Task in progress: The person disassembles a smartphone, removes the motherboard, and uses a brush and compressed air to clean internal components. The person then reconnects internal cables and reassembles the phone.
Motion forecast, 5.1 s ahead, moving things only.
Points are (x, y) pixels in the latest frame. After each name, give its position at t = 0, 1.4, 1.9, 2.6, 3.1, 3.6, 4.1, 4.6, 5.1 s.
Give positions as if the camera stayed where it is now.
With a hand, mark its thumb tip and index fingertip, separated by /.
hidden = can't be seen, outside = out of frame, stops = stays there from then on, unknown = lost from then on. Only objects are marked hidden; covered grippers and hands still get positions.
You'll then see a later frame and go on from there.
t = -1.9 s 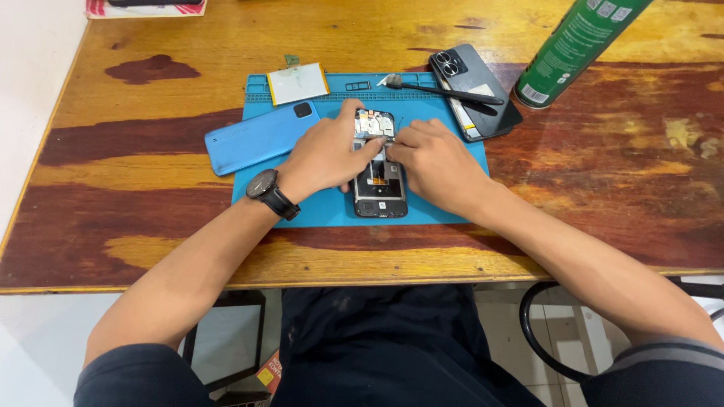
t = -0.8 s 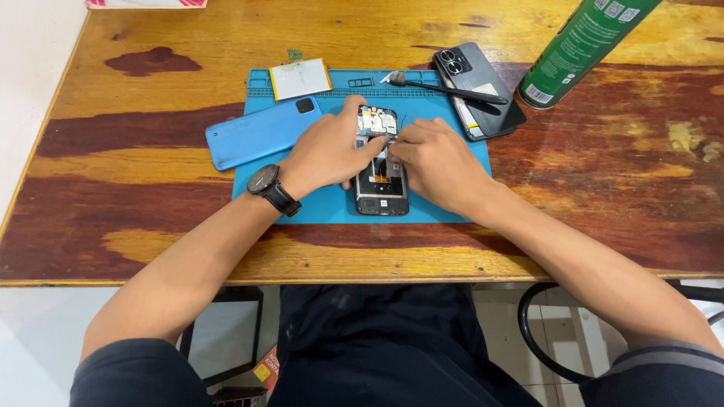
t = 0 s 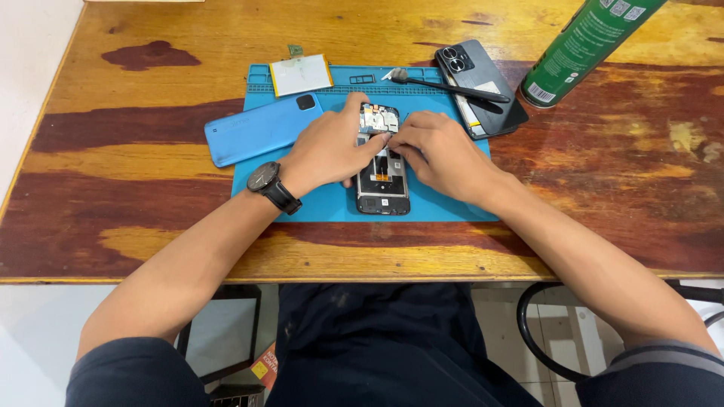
opened smartphone with exposed internals: (382, 159) (380, 160) (379, 160) (378, 160) (380, 153) (383, 151) (379, 149) (379, 161) (379, 174)
left hand: (384, 137)/(366, 104) (383, 139)/(363, 104) (381, 139)/(361, 103) (380, 138)/(362, 103) (385, 132)/(363, 87) (381, 127)/(371, 84) (381, 124)/(374, 89) (374, 144)/(349, 110) (370, 227)/(401, 122)
right hand: (402, 153)/(393, 145) (407, 161)/(394, 157) (409, 160)/(392, 152) (415, 154)/(390, 146) (416, 144)/(402, 137) (415, 143)/(405, 133) (411, 149)/(402, 138) (424, 130)/(422, 114) (417, 136)/(410, 130)

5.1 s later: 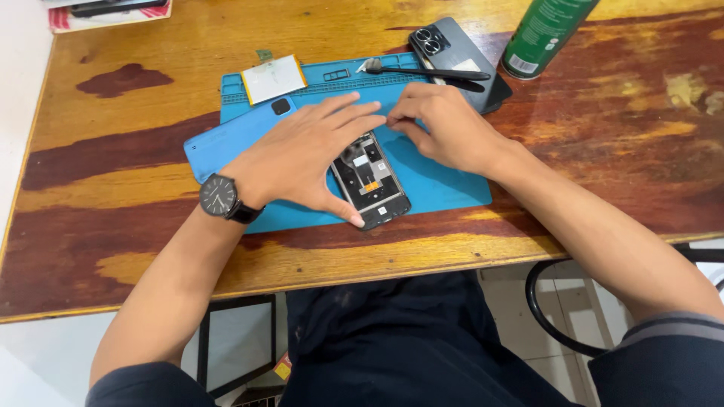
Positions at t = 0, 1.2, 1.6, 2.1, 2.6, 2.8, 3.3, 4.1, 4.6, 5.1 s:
left hand: (360, 227)/(378, 117) (367, 173)/(340, 132) stops
right hand: (399, 128)/(391, 123) (391, 150)/(374, 147) (391, 161)/(378, 149) (384, 161)/(378, 151) (382, 162)/(375, 149) (381, 164)/(369, 150) (383, 166)/(359, 159) (383, 163)/(365, 153) (385, 164)/(366, 154) (376, 164)/(364, 157)

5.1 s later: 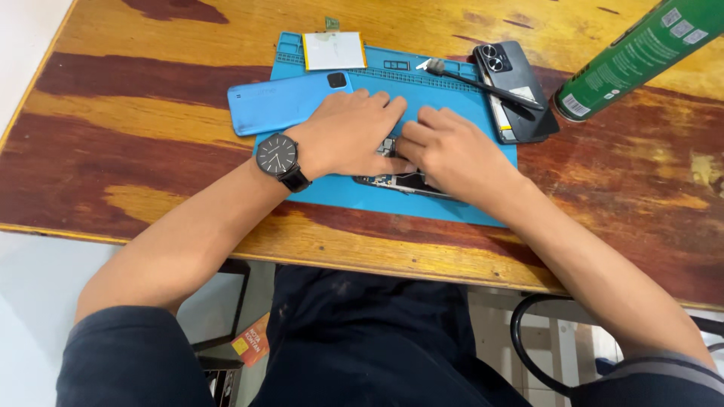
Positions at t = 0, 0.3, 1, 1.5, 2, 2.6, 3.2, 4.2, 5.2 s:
right hand: (419, 158)/(409, 148) (422, 158)/(410, 147) (424, 165)/(415, 152) (425, 159)/(422, 151) (424, 158)/(424, 151) (438, 152)/(435, 142) (442, 159)/(426, 150) (446, 165)/(423, 152) (437, 162)/(418, 152)

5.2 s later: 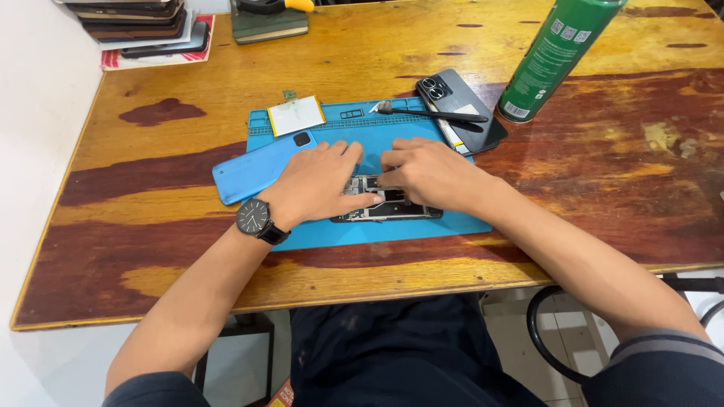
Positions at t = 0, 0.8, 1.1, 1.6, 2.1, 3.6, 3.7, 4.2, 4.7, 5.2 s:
left hand: (378, 203)/(352, 162) (377, 203)/(353, 163) (378, 203)/(353, 163) (377, 203)/(352, 162) (377, 202)/(352, 161) (377, 202)/(353, 161) (377, 202)/(352, 162) (396, 201)/(391, 175) (409, 340)/(424, 325) (387, 211)/(400, 181)

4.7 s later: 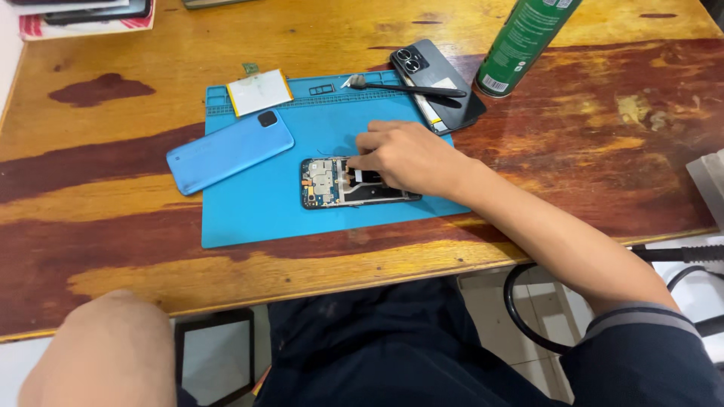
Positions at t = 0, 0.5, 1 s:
left hand: (389, 340)/(405, 326) (364, 201)/(376, 168) (347, 217)/(340, 165)

